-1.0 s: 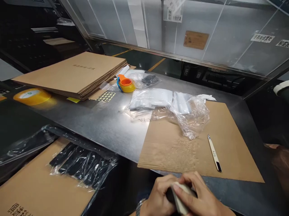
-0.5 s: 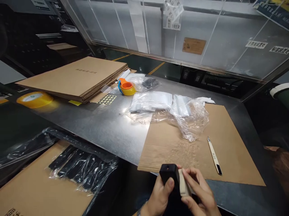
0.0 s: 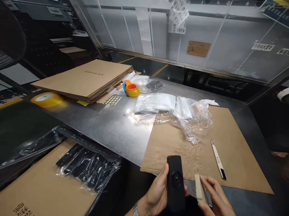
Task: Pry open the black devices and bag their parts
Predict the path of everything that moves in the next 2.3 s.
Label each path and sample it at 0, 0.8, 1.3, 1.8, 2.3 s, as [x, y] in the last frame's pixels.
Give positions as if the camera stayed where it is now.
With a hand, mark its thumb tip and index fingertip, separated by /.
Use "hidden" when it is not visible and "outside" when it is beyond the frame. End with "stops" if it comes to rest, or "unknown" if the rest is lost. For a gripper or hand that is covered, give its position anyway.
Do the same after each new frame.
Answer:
black plastic device shell: [176, 183] [178, 199] [176, 185] [167, 175] [172, 180]
beige wedge-shaped pad: [189, 186] [191, 185] [189, 187] [187, 189] [200, 156]
left hand: [167, 161]/[183, 167] [176, 171]/[186, 169] [171, 162]/[185, 179] [165, 158]/[175, 166] [178, 174]/[175, 161]

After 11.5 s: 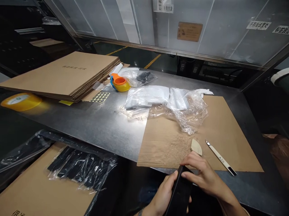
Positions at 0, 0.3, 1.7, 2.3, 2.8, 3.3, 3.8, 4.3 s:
black plastic device shell: [180, 193] [178, 190] hidden [173, 158] [171, 168] [170, 172] [173, 166] [169, 149]
black plastic device shell: hidden hidden outside [222, 132] [224, 134] stops
left hand: [176, 169]/[189, 195] [173, 165]/[187, 187] unknown
right hand: [182, 170]/[180, 169] [188, 158]/[183, 157] outside [223, 134]/[223, 128] [190, 173]/[184, 165] [180, 184]/[175, 177] [181, 179]/[180, 168] unknown

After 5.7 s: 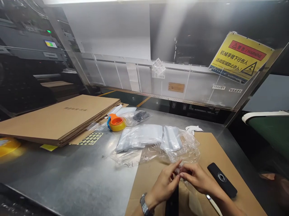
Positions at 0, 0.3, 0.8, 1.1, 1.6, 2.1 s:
black plastic device shell: [173, 201] [173, 201] [173, 201] [173, 201] [173, 205] outside
small clear plastic bag: [179, 169] [179, 183] [173, 193] [166, 197] [154, 194] [164, 197]
left hand: [178, 174]/[182, 164] [172, 179]/[175, 178] [172, 192]/[172, 202] [161, 198]/[163, 188] [141, 202]/[147, 195] [152, 212]/[156, 206]
right hand: [181, 172]/[183, 178] [181, 182]/[185, 189] [171, 201]/[178, 204] [168, 198]/[172, 202] outside outside

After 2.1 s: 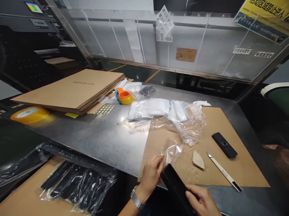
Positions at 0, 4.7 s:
black plastic device shell: [224, 145] [175, 212]
beige wedge-shaped pad: [198, 160] [190, 209]
left hand: [163, 161]/[166, 158] outside/[188, 213]
right hand: [186, 190]/[180, 193] [191, 215]/[184, 201]

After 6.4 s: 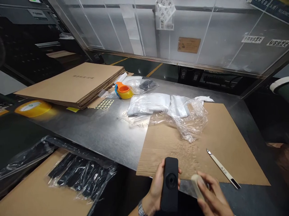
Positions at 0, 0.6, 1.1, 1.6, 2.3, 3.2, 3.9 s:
black plastic device shell: [170, 184] [174, 193] [173, 182] [170, 178] [175, 174] [175, 195] [176, 195]
beige wedge-shaped pad: hidden [186, 179] [171, 199] [174, 202] [198, 151] stops
left hand: [166, 159]/[180, 172] [169, 167]/[187, 189] [163, 161]/[183, 174] [167, 161]/[176, 164] [181, 186]/[175, 161] [171, 173]/[184, 209] [174, 174]/[191, 200]

